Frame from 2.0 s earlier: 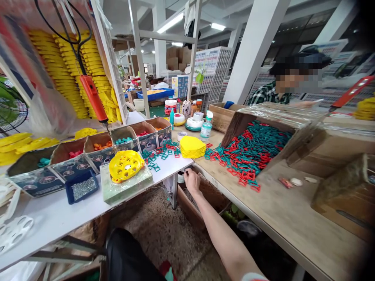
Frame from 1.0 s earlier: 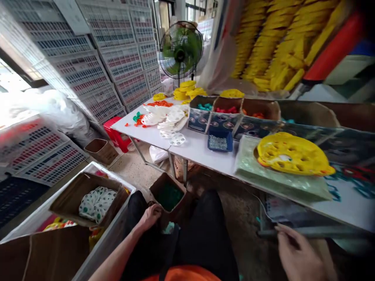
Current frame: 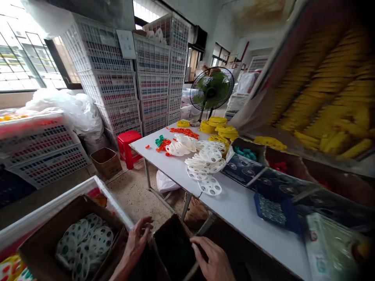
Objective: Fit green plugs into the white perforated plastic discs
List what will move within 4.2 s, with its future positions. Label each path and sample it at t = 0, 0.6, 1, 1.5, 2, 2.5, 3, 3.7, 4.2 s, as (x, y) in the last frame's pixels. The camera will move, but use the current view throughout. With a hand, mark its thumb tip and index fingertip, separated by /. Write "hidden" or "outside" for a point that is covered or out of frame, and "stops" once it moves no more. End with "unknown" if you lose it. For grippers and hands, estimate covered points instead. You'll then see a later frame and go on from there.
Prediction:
stack of white perforated discs: (199, 166) (199, 166) (199, 166) (199, 166) (195, 165) (196, 165) (196, 164) (201, 168) (203, 181)
left hand: (150, 223)/(152, 220) (170, 217)/(171, 217) (179, 216)/(181, 215) (184, 205)/(187, 201) (187, 168)/(184, 160) (190, 170)/(189, 167) (191, 173)/(190, 169) (191, 168)/(188, 159) (196, 182)/(184, 170)
right hand: (197, 244)/(190, 243) (213, 162)/(210, 150) (214, 161)/(210, 155) (204, 191)/(206, 178) (201, 172)/(197, 158) (199, 168)/(197, 161) (203, 158)/(202, 157) (209, 172)/(207, 165) (217, 185)/(215, 176)

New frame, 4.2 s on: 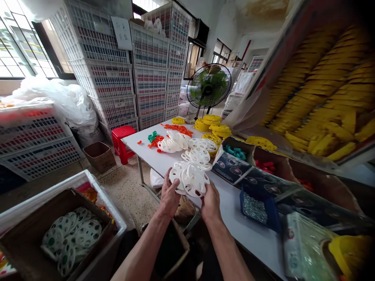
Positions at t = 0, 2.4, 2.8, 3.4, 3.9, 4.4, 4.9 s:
stack of white perforated discs: (189, 179) (194, 205) (191, 202) (190, 208) (188, 213) (188, 216) (188, 220)
left hand: (181, 179)/(172, 167) (185, 191)/(189, 192) (186, 196)/(189, 188) (182, 196)/(186, 192) (182, 199)/(187, 194) (178, 213)/(185, 197) (181, 208)/(185, 197)
right hand: (203, 183)/(203, 174) (202, 191)/(198, 183) (204, 194)/(200, 184) (204, 199)/(195, 186) (199, 200)/(184, 192) (201, 204)/(188, 195) (197, 204)/(181, 198)

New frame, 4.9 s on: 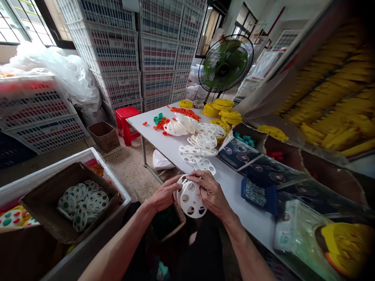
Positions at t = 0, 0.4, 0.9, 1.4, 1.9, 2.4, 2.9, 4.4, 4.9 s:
stack of white perforated discs: (190, 197) (190, 196) (189, 191) (186, 197) (186, 208) (185, 207) (186, 209) (174, 190) (170, 191)
left hand: (185, 186)/(189, 176) (184, 184)/(187, 175) (179, 181)/(179, 171) (178, 186)/(180, 175) (178, 191)/(183, 184) (179, 193)/(182, 185) (184, 196)/(188, 189) (172, 185)/(162, 173) (168, 184)/(164, 175)
right hand: (201, 184)/(185, 177) (201, 187)/(187, 176) (212, 189)/(206, 181) (202, 190)/(202, 195) (200, 197)/(202, 203) (200, 191)/(201, 193) (188, 190)/(188, 190) (188, 191)/(185, 184) (195, 157)/(190, 150)

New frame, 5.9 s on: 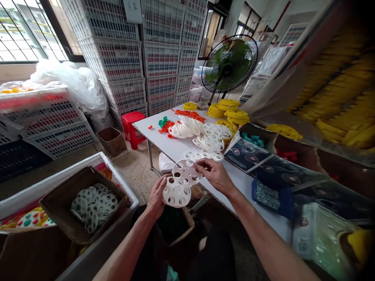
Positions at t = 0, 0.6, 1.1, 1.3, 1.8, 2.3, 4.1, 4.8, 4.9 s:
stack of white perforated discs: (176, 193) (178, 191) (178, 193) (178, 193) (179, 195) (176, 193) (170, 192) (170, 174) (169, 174)
white perforated disc: (187, 172) (179, 189) (179, 191) (178, 193) (180, 194) (177, 192) (170, 188) hidden hidden
white perforated disc: hidden hidden hidden hidden hidden hidden (207, 127) (170, 173) (170, 173)
left hand: (167, 178)/(171, 175) (171, 181)/(171, 176) (170, 181)/(172, 176) (167, 179)/(172, 177) (173, 184)/(173, 177) (172, 183)/(170, 177) (165, 182)/(166, 180) unknown
right hand: (194, 167)/(193, 168) (180, 205)/(176, 199) (178, 207)/(186, 180) (178, 208)/(187, 180) (180, 209)/(186, 181) (212, 150)/(217, 140) (201, 131)/(212, 126) (165, 180)/(175, 163) (165, 180)/(175, 162)

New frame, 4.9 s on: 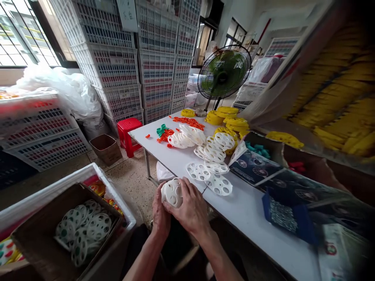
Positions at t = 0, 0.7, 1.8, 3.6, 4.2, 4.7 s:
stack of white perforated discs: (173, 194) (174, 197) (171, 206) (173, 199) (174, 208) (167, 210)
white perforated disc: (173, 192) (175, 195) (171, 204) hidden hidden hidden
white perforated disc: hidden hidden hidden (173, 197) (174, 206) (167, 209)
right hand: (168, 201)/(179, 179) (174, 200)/(184, 181) (182, 193)/(185, 172) (174, 198)/(180, 184) (178, 204)/(182, 189) (199, 186)/(199, 177)

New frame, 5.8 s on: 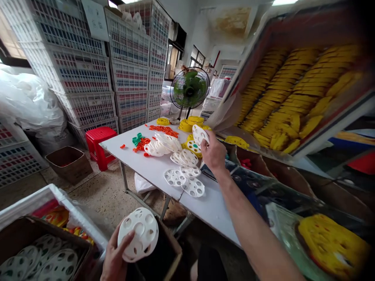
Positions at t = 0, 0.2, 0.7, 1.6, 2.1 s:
stack of white perforated discs: (138, 234) (143, 240) (170, 255) (181, 280) outside
white perforated disc: (138, 233) (143, 239) (170, 252) (180, 277) hidden
white perforated disc: (200, 137) (222, 182) (224, 216) outside outside
left hand: (136, 230)/(128, 217) (140, 235)/(134, 221) (169, 248)/(159, 228) (181, 264)/(179, 242) (174, 272)/(176, 245)
right hand: (204, 142)/(205, 133) (231, 182)/(232, 177) (236, 215)/(232, 208) (203, 250)/(193, 234) (189, 253)/(184, 240)

